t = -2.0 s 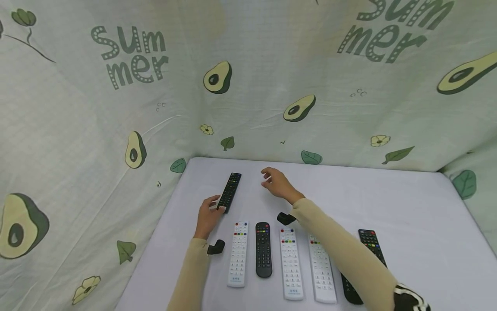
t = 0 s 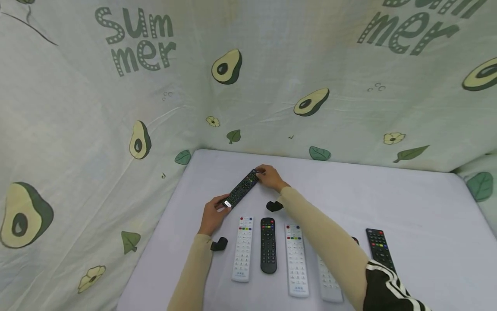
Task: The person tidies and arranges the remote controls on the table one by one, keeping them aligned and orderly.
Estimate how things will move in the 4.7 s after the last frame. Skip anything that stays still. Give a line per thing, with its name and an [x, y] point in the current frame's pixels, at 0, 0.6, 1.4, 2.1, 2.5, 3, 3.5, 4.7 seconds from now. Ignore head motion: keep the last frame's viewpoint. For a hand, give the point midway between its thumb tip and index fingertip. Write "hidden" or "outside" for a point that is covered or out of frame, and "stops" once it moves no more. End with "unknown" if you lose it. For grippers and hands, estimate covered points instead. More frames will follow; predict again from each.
black remote control with white sticker: [242, 188] [248, 191] [290, 193] [341, 210] [365, 222] [387, 238] [402, 250] [419, 267]
left hand: [230, 204] [235, 204] [275, 205] [327, 223] [352, 237] [375, 257] [393, 272] [421, 293]
right hand: [257, 173] [265, 174] [313, 176] [368, 191] [391, 201] [411, 213] [423, 221] [425, 232]

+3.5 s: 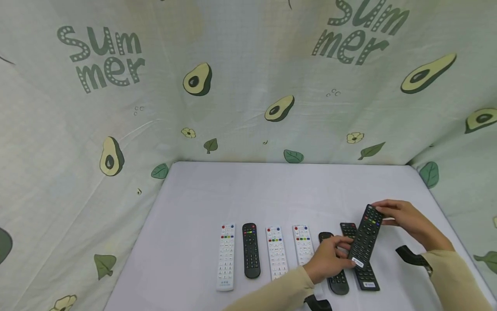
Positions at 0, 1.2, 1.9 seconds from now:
black remote control with white sticker: [367, 236] [382, 250] [387, 251]
left hand: [360, 257] [385, 273] [395, 271]
right hand: [382, 209] [385, 218] unknown

